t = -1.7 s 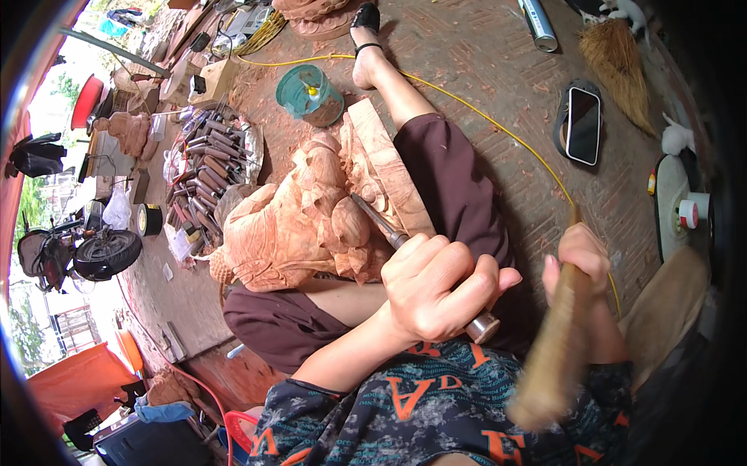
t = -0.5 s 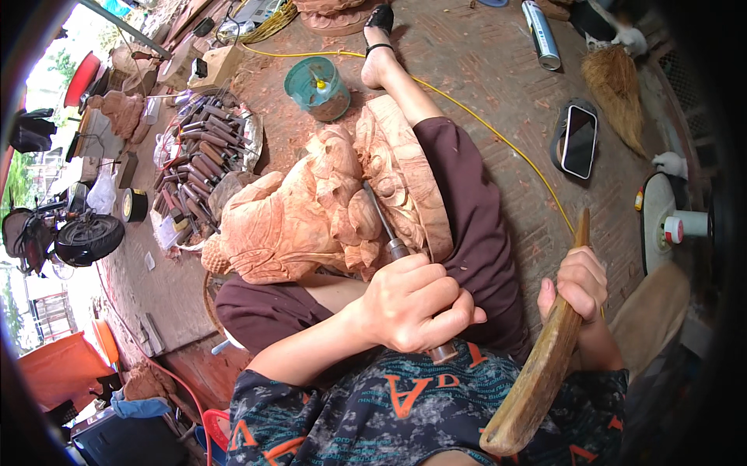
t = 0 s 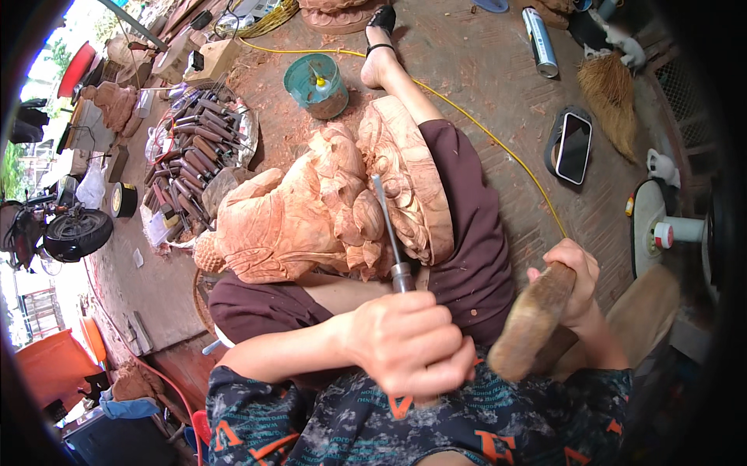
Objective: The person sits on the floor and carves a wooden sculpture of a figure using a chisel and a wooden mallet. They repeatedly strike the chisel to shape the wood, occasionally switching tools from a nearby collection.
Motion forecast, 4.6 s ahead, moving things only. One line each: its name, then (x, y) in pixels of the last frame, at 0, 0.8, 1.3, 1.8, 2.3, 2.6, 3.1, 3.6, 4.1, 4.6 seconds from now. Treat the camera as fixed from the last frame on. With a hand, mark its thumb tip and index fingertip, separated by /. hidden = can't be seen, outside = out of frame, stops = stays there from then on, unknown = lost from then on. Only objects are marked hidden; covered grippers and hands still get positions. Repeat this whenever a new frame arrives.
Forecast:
wooden mallet: (537, 315) (488, 394) (514, 399) (527, 384) (552, 379) (556, 381) (540, 345) (546, 363) (556, 382) (541, 376)
metal-capped chisel: (404, 282) (395, 282) (398, 275) (395, 275) (407, 277) (411, 269) (415, 266) (414, 261) (395, 250) (417, 267)
left hand: (463, 361)/(453, 347) (453, 344)/(425, 329) (458, 337)/(430, 322) (470, 343)/(448, 323) (484, 337)/(461, 321) (485, 328)/(463, 315) (496, 314)/(467, 303) (498, 310)/(472, 298) (487, 327)/(467, 295) (505, 324)/(485, 305)
right hand: (531, 274)/(549, 259) (548, 339)/(537, 347) (577, 318)/(564, 332) (578, 297)/(564, 327) (571, 291)/(572, 304) (570, 289)/(578, 318) (576, 276)/(583, 294) (561, 277)/(574, 285) (546, 292)/(569, 305) (531, 298)/(558, 302)

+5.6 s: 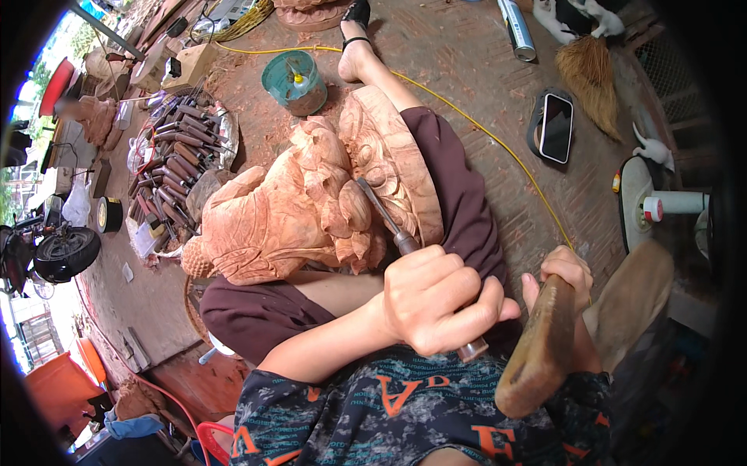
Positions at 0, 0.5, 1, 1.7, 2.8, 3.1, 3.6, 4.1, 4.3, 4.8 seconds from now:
wooden mallet: (544, 338) (552, 349) (537, 330) (513, 347) (501, 66) (562, 53) (420, 30) (476, 34) (470, 32) (455, 28)
metal-capped chisel: (414, 256) (418, 238) (421, 258) (403, 243) (325, 118) (314, 108) (319, 109) (302, 101) (318, 92) (334, 93)
left hand: (514, 301)/(496, 280) (513, 267)/(496, 250) (500, 288)/(487, 272) (475, 263)/(460, 259) (180, 141)/(310, 77) (177, 108)/(323, 75) (258, 61)/(309, 88) (228, 45)/(277, 14) (274, 34)/(295, 16) (311, 37)/(330, 16)
right hand: (528, 273)/(549, 264) (531, 274)/(552, 273) (521, 272)/(540, 262) (520, 274)/(536, 271) (514, 147)/(515, 73) (516, 96)/(496, 22) (514, 101)/(487, 25) (507, 100)/(480, 26) (504, 92)/(474, 20) (513, 99)/(484, 24)

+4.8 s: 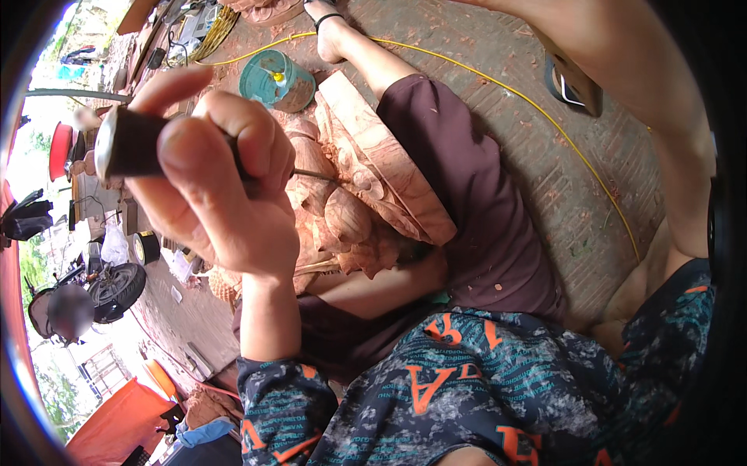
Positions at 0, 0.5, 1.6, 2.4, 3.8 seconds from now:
wooden mallet: outside outside (513, 139) (505, 170) (527, 170)
metal-capped chisel: (222, 157) (198, 225) (210, 162) (237, 135) hidden
left hand: (141, 143)/(195, 60) (91, 281)/(177, 173) (177, 136)/(234, 99) (244, 92)/(236, 78) (207, 149)/(200, 145)
right hand: (486, 56)/outside (476, 67)/outside (505, 208)/(491, 141) (495, 210)/(499, 186) (516, 212)/(514, 173)

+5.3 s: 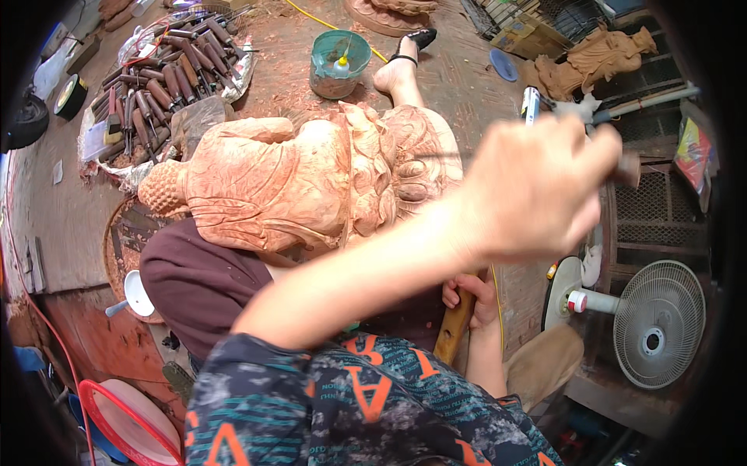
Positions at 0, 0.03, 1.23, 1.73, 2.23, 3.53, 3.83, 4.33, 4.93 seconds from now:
wooden mallet: (456, 320) (455, 320) (480, 203) (485, 310) (607, 218) (601, 244) (601, 234) (613, 198) (640, 207)
wooden-handled chisel: (514, 163) (515, 174) (495, 246) (490, 194) (481, 188) (483, 182) (492, 189) (479, 162) (480, 159)
left hand: (593, 172)/(604, 138) (586, 189)/(596, 156) (531, 268)/(553, 241) (558, 218)/(570, 167) (550, 204)/(556, 165) (546, 206)/(566, 188) (556, 222)/(571, 180) (546, 169)/(546, 124) (542, 162)/(544, 119)
right hand: (458, 278)/(452, 261) (458, 278)/(452, 265) (456, 282)/(444, 278) (494, 272)/(496, 246) (551, 273)/(579, 213) (552, 279)/(584, 223) (548, 276)/(571, 227) (578, 239)/(603, 210) (584, 226)/(617, 188)

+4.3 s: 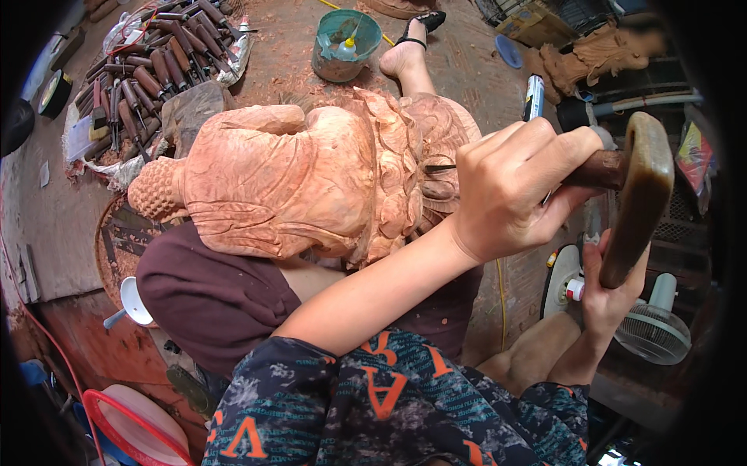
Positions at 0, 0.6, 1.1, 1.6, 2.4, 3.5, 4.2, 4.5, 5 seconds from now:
wooden mallet: (633, 210) (657, 222) (654, 212) (655, 229) (654, 229) (631, 224) (480, 333) (480, 367) (485, 381)
wooden-handled chisel: (519, 168) (519, 164) (527, 180) (520, 160) (518, 173) (544, 185) (422, 264) (424, 239) (430, 267)
left hand: (582, 181)/(593, 141) (578, 173)/(590, 134) (598, 206)/(613, 157) (588, 168)/(584, 126) (597, 198)/(593, 150) (573, 214)/(570, 167) (456, 315)/(460, 306) (472, 301)/(473, 289) (475, 301)/(466, 288)
right hand: (597, 246)/(623, 220) (604, 234)/(637, 201) (603, 232)/(641, 189) (610, 228)/(650, 180) (607, 231)/(649, 178) (576, 252)/(596, 236) (491, 325)/(513, 301) (494, 322)/(514, 313) (495, 325)/(513, 319)

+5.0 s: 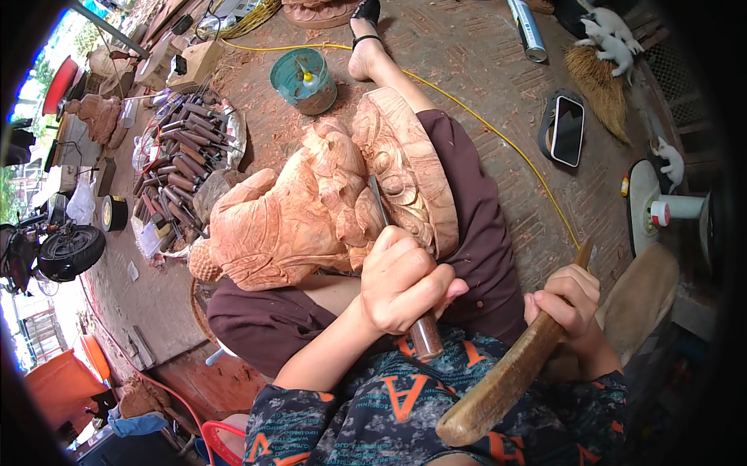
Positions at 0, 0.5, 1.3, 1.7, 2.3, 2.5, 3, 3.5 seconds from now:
wooden mallet: (514, 367) (516, 368) (492, 356) (494, 352) (511, 379) (496, 378) (500, 366) (489, 354)
wooden-handled chisel: (400, 262) (392, 260) (386, 260) (399, 254) (383, 257) (383, 256) (382, 245) (391, 262)
left hand: (468, 282)/(448, 272) (452, 272)/(439, 269) (452, 296)/(432, 284) (461, 277)/(444, 274) (449, 275)/(429, 273) (446, 273)/(427, 272) (446, 261)/(425, 262) (462, 300)/(441, 286)
right hand: (526, 299)/(534, 290) (536, 286)/(538, 289) (519, 287)/(521, 283) (529, 287)/(530, 285) (532, 285)/(534, 288) (527, 289)/(528, 288) (524, 282)/(530, 278) (508, 287)/(518, 278)

